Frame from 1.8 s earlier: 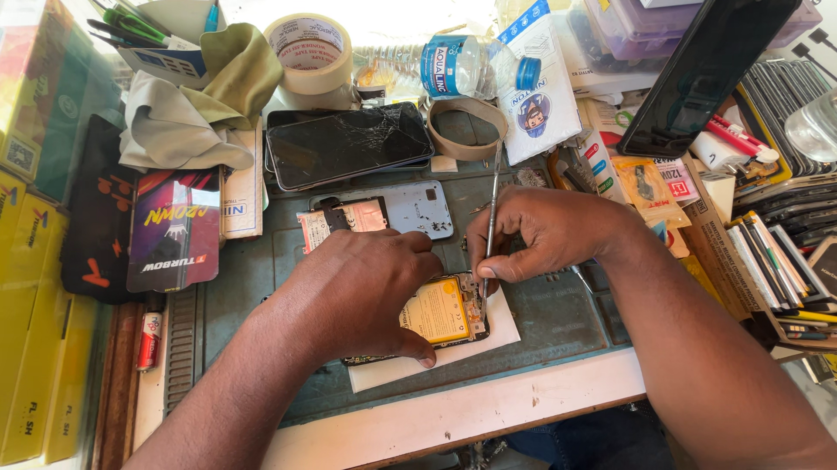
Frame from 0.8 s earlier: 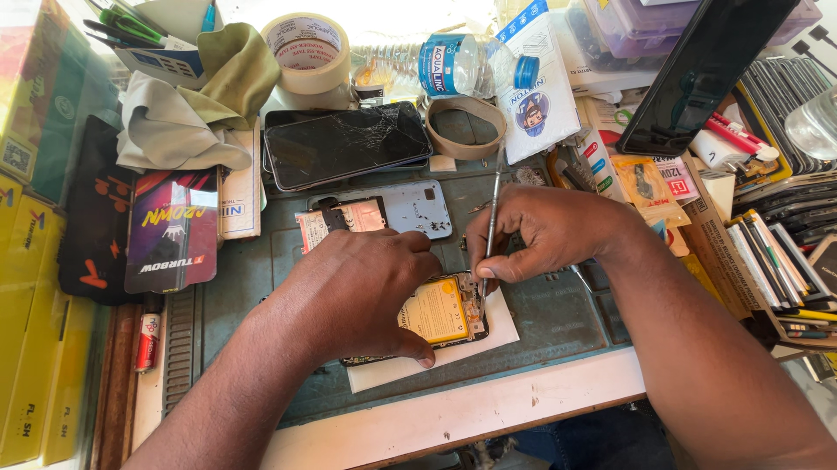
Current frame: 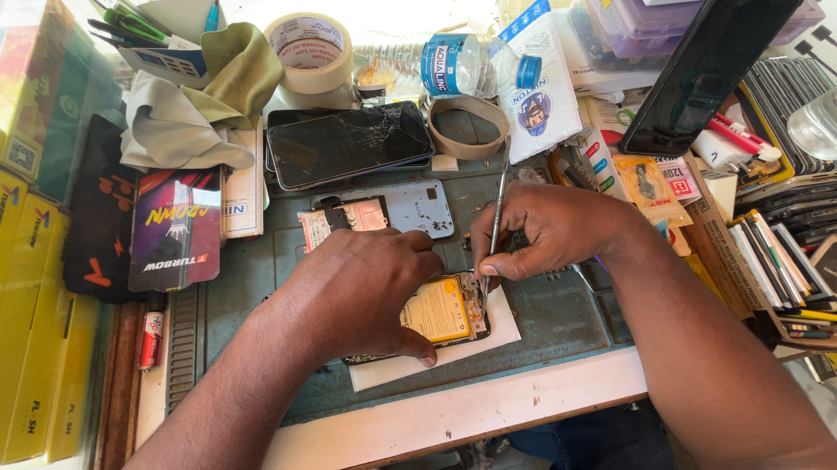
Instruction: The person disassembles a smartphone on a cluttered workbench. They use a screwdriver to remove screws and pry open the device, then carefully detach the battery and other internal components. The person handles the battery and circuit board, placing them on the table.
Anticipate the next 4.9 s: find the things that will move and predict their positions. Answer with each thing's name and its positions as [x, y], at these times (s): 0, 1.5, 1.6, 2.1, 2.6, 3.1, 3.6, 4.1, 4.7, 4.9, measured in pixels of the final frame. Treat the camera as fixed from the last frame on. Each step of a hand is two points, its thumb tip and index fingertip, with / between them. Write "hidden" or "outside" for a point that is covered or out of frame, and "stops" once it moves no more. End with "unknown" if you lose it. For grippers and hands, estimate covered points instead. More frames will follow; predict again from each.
metal pry tool: [497, 219] [498, 220] [494, 225] [493, 227] [492, 229] [491, 230] [489, 236] [491, 225] [493, 226] [506, 208]
right hand: [486, 280]/[487, 281] [487, 280]/[487, 282] [486, 282]/[488, 284] [482, 281]/[480, 284] [480, 282]/[478, 285] [480, 281]/[481, 283] [480, 283]/[478, 286] [480, 279]/[478, 284] [482, 277]/[481, 282] [491, 254]/[490, 260]

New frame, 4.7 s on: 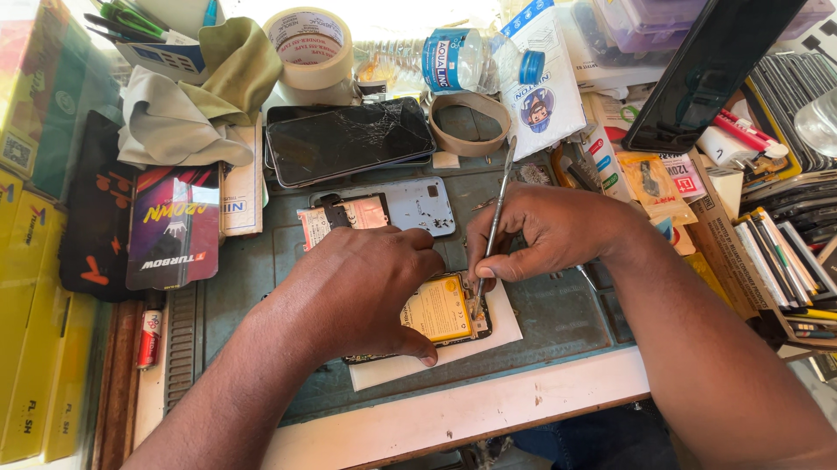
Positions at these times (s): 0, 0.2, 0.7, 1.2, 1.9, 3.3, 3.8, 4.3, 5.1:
metal pry tool: [494, 225] [507, 206] [504, 208] [500, 212] [494, 216] stops
right hand: [483, 275]/[482, 280] [492, 253]/[491, 259] [492, 251]/[489, 258] [489, 257]/[488, 263] [483, 263]/[483, 265] stops

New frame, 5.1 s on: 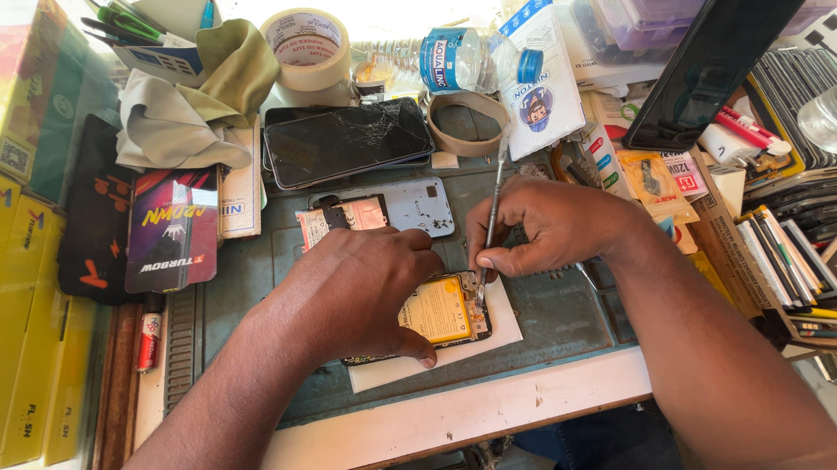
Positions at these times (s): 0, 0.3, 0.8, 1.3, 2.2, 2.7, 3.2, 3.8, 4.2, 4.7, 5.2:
metal pry tool: [493, 215] [495, 215] [494, 215] [496, 216] [510, 204] [500, 221] [490, 228] [490, 225] [507, 217] [500, 227] [503, 227]
right hand: [483, 268]/[483, 268] [484, 267]/[483, 269] [483, 268]/[483, 268] [486, 267]/[483, 268] [499, 247]/[494, 251] [489, 270]/[484, 275] [480, 280]/[476, 283] [479, 279]/[475, 281] [496, 271]/[488, 274] [494, 282]/[485, 282] [496, 283]/[487, 283]

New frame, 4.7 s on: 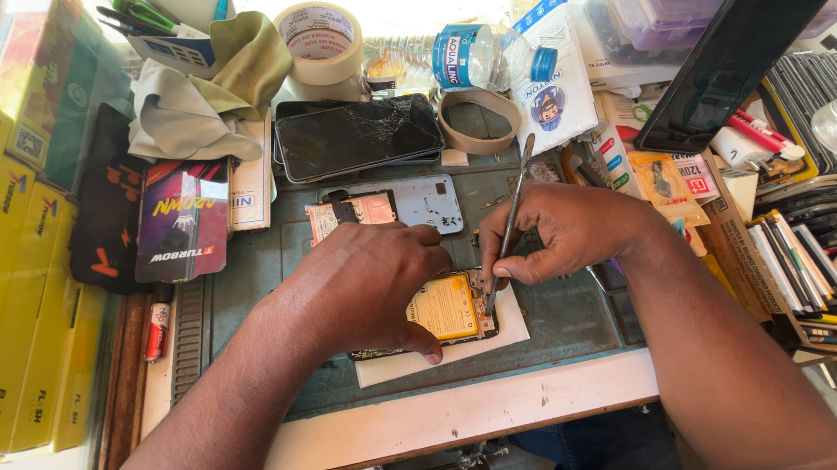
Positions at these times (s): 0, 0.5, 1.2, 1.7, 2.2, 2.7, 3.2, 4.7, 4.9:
metal pry tool: [509, 225] [511, 224] [541, 166] [545, 168] [643, 149] [552, 100] [391, 236] [376, 248] [377, 250]
left hand: [430, 369]/[448, 275] [431, 370]/[447, 275] [453, 292]/[435, 266] [426, 236]/[412, 229] [419, 209]/[397, 207] [354, 181]/[344, 166] [358, 306]/[347, 268] [360, 315]/[357, 266] [360, 318]/[354, 267]
right hand: [501, 279]/[492, 280] [503, 280]/[494, 280] [512, 210]/[500, 217] [508, 177]/[502, 197] [570, 136]/[539, 137] [498, 113]/[477, 114] [386, 292]/[390, 299] [368, 299]/[376, 304] [367, 300]/[374, 305]

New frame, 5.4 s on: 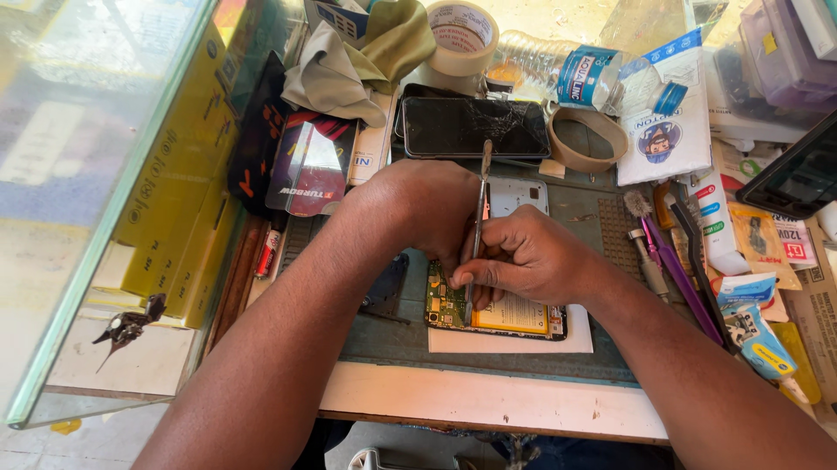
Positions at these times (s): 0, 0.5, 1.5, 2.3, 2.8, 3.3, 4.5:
metal pry tool: [477, 232] [475, 234] [480, 229] [517, 200] [520, 184] [527, 187] [512, 239]
left hand: [446, 282]/[455, 236] [447, 278]/[451, 237] [446, 284]/[452, 243] [450, 290]/[448, 251] [450, 276]/[439, 252] [455, 279]/[443, 253] [473, 292]/[462, 268]
right hand: [462, 275]/[464, 281] [460, 278]/[463, 283] [463, 272]/[465, 281] [497, 234]/[502, 256] [490, 219]/[496, 230] [524, 199]/[524, 219] [512, 265]/[517, 266]

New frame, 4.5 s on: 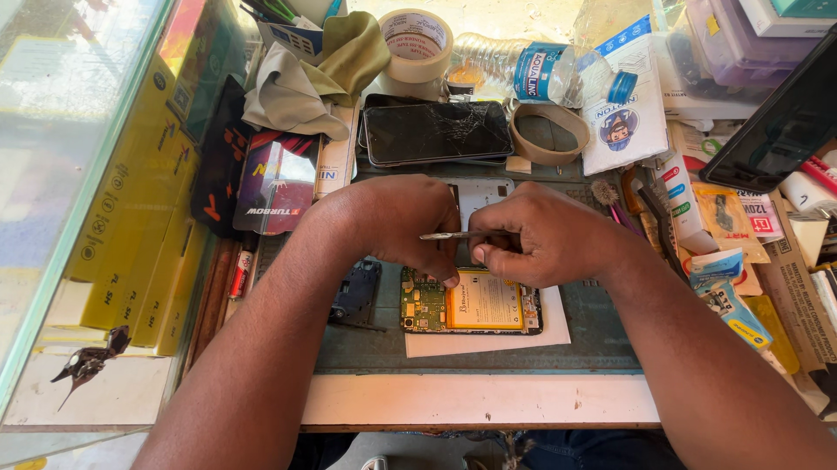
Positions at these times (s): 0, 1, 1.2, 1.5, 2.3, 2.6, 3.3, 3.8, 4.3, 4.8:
metal pry tool: [481, 234] [528, 236] [528, 199] [525, 189] [536, 191] [536, 193] [513, 176] [526, 138] [553, 119] [585, 98]
yellow phone battery: [485, 300] [485, 300] [485, 300] [485, 300] [485, 300] [485, 300] [485, 300] [509, 283] [517, 196] [540, 173]
left hand: [448, 290]/[437, 267] [454, 298]/[440, 265] [440, 309]/[431, 261] [437, 321]/[430, 260] [436, 327]/[435, 258] [437, 328]/[439, 257] [448, 328]/[461, 255] [507, 271]/[482, 259] [505, 186]/[496, 171] [520, 176]/[518, 150]
right hand: [483, 260]/[490, 260] [517, 266]/[507, 284] [511, 218]/[505, 242] [508, 207]/[506, 226] [516, 212]/[515, 233] [520, 207]/[516, 232] [505, 179]/[503, 216] [527, 149]/[516, 186] [523, 147]/[505, 190] [530, 146]/[515, 144]

